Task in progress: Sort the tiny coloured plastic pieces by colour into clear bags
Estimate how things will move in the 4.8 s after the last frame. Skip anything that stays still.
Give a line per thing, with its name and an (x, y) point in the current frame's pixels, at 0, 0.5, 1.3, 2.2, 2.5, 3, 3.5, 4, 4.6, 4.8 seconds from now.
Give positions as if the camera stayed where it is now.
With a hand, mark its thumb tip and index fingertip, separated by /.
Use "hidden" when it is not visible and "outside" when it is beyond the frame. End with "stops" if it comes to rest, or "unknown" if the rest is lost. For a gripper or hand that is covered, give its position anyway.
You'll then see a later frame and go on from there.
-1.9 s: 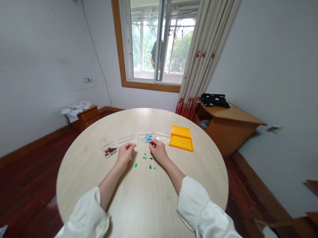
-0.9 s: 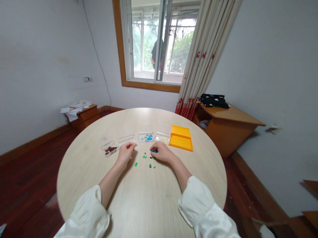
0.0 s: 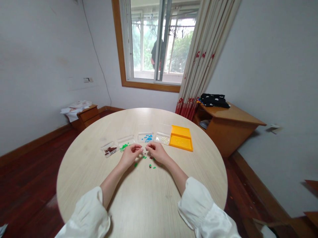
tiny blue plastic piece: hidden hidden hidden (151, 155) (152, 154) (152, 148) (151, 144) hidden hidden hidden
right hand: (146, 148)/(145, 150) (143, 149)/(143, 151) (149, 141)/(148, 134) (153, 155)/(151, 155) (155, 153)/(151, 154) (153, 149)/(151, 150) (153, 146)/(150, 146) (149, 140)/(149, 132) (156, 148)/(154, 149) (157, 148)/(154, 149)

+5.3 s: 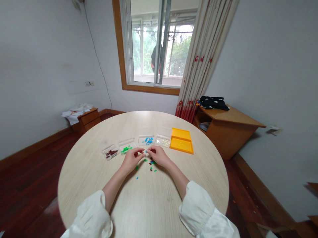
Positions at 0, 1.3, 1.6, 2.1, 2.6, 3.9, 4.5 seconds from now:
tiny blue plastic piece: hidden hidden hidden (156, 154) (155, 153) (144, 151) (144, 151)
left hand: (145, 154)/(145, 152) (142, 152)/(141, 149) (141, 151)/(140, 148) (140, 150)/(140, 149) (141, 150)/(140, 150) (145, 153)/(144, 155) (145, 151)/(142, 157)
right hand: (147, 151)/(146, 154) (147, 148)/(145, 141) (150, 148)/(149, 140) (157, 153)/(155, 154) (155, 150)/(154, 153) (144, 153)/(142, 152) (145, 153)/(143, 154)

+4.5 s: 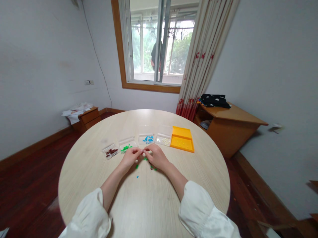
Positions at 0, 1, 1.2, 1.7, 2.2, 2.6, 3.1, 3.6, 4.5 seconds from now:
tiny blue plastic piece: hidden hidden hidden hidden (155, 152) (145, 150) stops
right hand: (145, 152)/(143, 152) (150, 148)/(147, 148) (150, 145)/(147, 139) (157, 147)/(155, 149) (156, 150)/(155, 153) (146, 151)/(145, 152) (146, 152)/(144, 152) stops

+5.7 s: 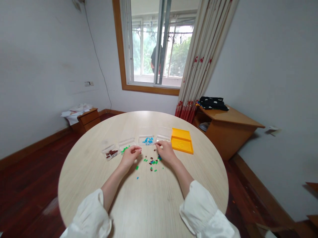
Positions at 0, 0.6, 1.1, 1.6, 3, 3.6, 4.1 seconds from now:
tiny blue plastic piece: hidden (159, 157) (156, 157) (152, 151) (143, 152) stops
left hand: (142, 150)/(141, 150) (143, 149)/(136, 156) (143, 149)/(137, 156) (145, 152)/(143, 155) (144, 151)/(142, 153) (145, 152)/(142, 153) (146, 153)/(145, 154)
right hand: (156, 146)/(153, 145) (161, 156)/(157, 157) (160, 157)/(155, 158) (153, 152)/(151, 154) (154, 162)/(150, 164) (151, 156)/(149, 158) (147, 153)/(145, 155)

